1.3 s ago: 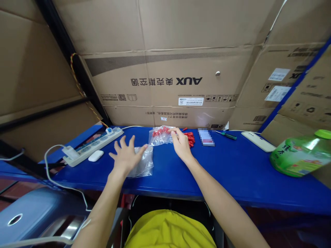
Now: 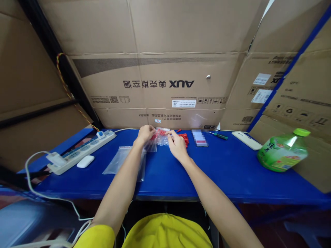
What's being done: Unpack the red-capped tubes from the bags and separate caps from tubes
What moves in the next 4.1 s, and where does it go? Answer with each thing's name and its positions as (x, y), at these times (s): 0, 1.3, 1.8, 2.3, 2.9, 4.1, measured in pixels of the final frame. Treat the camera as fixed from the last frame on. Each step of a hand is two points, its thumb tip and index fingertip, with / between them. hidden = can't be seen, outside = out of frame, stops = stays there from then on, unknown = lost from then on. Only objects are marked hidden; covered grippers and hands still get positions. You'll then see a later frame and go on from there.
clear zip bag: (162, 136) (166, 138) (171, 138) (164, 130) (169, 122) (169, 126)
bunch of red-capped tubes: (162, 134) (168, 137) (174, 136) (173, 131) (172, 126) (173, 129)
left hand: (155, 132)/(155, 132) (171, 131)/(170, 137) (172, 133)/(171, 138) (173, 128)/(174, 131) (170, 124)/(171, 124) (173, 129)/(172, 127)
right hand: (169, 135)/(165, 135) (172, 132)/(173, 135) (181, 134)/(182, 136) (176, 137)/(170, 130) (175, 132)/(176, 124) (175, 132)/(177, 125)

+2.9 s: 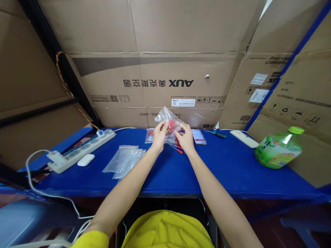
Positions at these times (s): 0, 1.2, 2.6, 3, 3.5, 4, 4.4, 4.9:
clear zip bag: (169, 121) (168, 125) (167, 129) (157, 129) (157, 128) (162, 127) (168, 126) (171, 125)
bunch of red-capped tubes: (171, 125) (172, 128) (174, 129) (176, 130) (176, 130) (177, 133) stops
right hand: (175, 131)/(175, 123) (174, 130)/(176, 124) (175, 131)/(177, 128) (179, 132)/(179, 129) (180, 131)/(177, 130) (180, 125)/(179, 127) (177, 121)/(177, 123) (182, 120)/(182, 120)

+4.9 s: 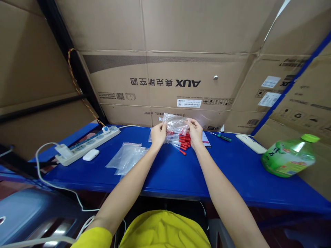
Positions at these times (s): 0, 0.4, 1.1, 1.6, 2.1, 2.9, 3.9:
clear zip bag: (175, 125) (174, 123) (169, 138) (171, 141) (171, 138) (170, 135) (169, 142)
left hand: (168, 122)/(167, 131) (164, 119)/(164, 128) (172, 123)/(173, 126) (176, 127)/(176, 129) (173, 124)/(172, 127) (170, 122)/(169, 126) (174, 124)/(170, 130)
right hand: (187, 121)/(187, 121) (181, 123)/(184, 122) (174, 129)/(174, 132) (176, 128)/(177, 130) (175, 128)/(176, 130) (177, 126)/(177, 129) (176, 129)/(179, 135)

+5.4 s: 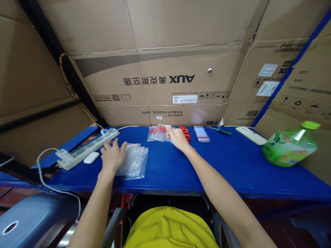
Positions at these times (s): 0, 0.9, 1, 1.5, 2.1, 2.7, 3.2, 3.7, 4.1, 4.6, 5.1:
clear zip bag: (161, 134) (159, 123) (163, 124) (166, 132) (167, 132) (168, 133) (169, 131) (175, 116) (161, 121) (161, 120) (164, 121)
bunch of red-capped tubes: (161, 131) (159, 122) (163, 123) (167, 131) hidden hidden hidden (178, 121) (165, 126) (165, 127) (169, 127)
left hand: (126, 142)/(118, 139) (157, 118)/(157, 116) (161, 118)/(162, 116) (169, 122)/(168, 126) (170, 125)/(168, 130) (168, 126)/(169, 130) (170, 123)/(170, 125) (172, 120)/(174, 122) (160, 116)/(164, 113) (160, 116)/(164, 117) (165, 118)/(166, 121)
right hand: (166, 127)/(169, 140) (179, 122)/(176, 125) (176, 122)/(176, 122) (171, 128)/(170, 129) (170, 129)/(169, 130) (173, 131)/(175, 131) (175, 132)/(168, 126) (181, 122)/(180, 115) (170, 130)/(170, 123) (165, 133)/(166, 128) (170, 131)/(170, 124)

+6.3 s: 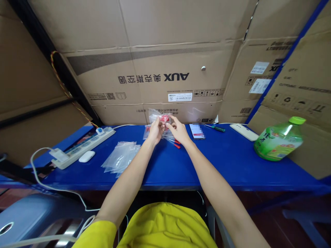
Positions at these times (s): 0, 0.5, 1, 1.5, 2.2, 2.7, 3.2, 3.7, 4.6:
clear zip bag: (159, 119) (161, 122) (161, 122) (160, 123) (159, 123) (150, 122) (152, 118) (163, 119) (166, 115)
bunch of red-capped tubes: (163, 120) (166, 123) (166, 123) (167, 124) (166, 126) (171, 126) (174, 130) stops
left hand: (160, 114)/(163, 121) (162, 117)/(165, 123) (160, 115)/(162, 124) (165, 117)/(167, 123) (160, 117)/(162, 125) (140, 121)/(145, 119) (149, 118)/(145, 117) (161, 120)/(156, 119) (160, 117)/(159, 119)
right hand: (168, 124)/(168, 116) (169, 128)/(166, 120) (169, 127)/(166, 120) (168, 127)/(167, 123) (167, 129)/(166, 126) (176, 128)/(174, 125) (179, 133)/(175, 131) (173, 130)/(175, 129) (177, 118)/(177, 119)

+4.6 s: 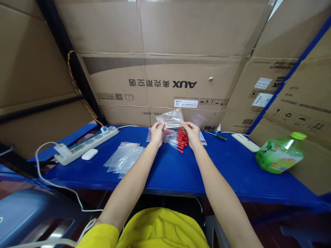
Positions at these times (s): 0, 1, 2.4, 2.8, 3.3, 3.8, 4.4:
clear zip bag: (171, 120) (170, 124) (169, 136) (169, 141) (169, 140) (168, 135) (152, 144)
left hand: (166, 121)/(164, 123) (164, 122)/(163, 122) (174, 125)/(174, 127) (176, 127)/(175, 129) (174, 125)/(173, 128) (168, 120)/(167, 123) (148, 126)/(147, 131)
right hand: (182, 123)/(181, 125) (176, 128)/(177, 129) (174, 127)/(173, 129) (174, 128)/(174, 129) (174, 127)/(174, 130) (175, 125)/(177, 128) (161, 131)/(161, 136)

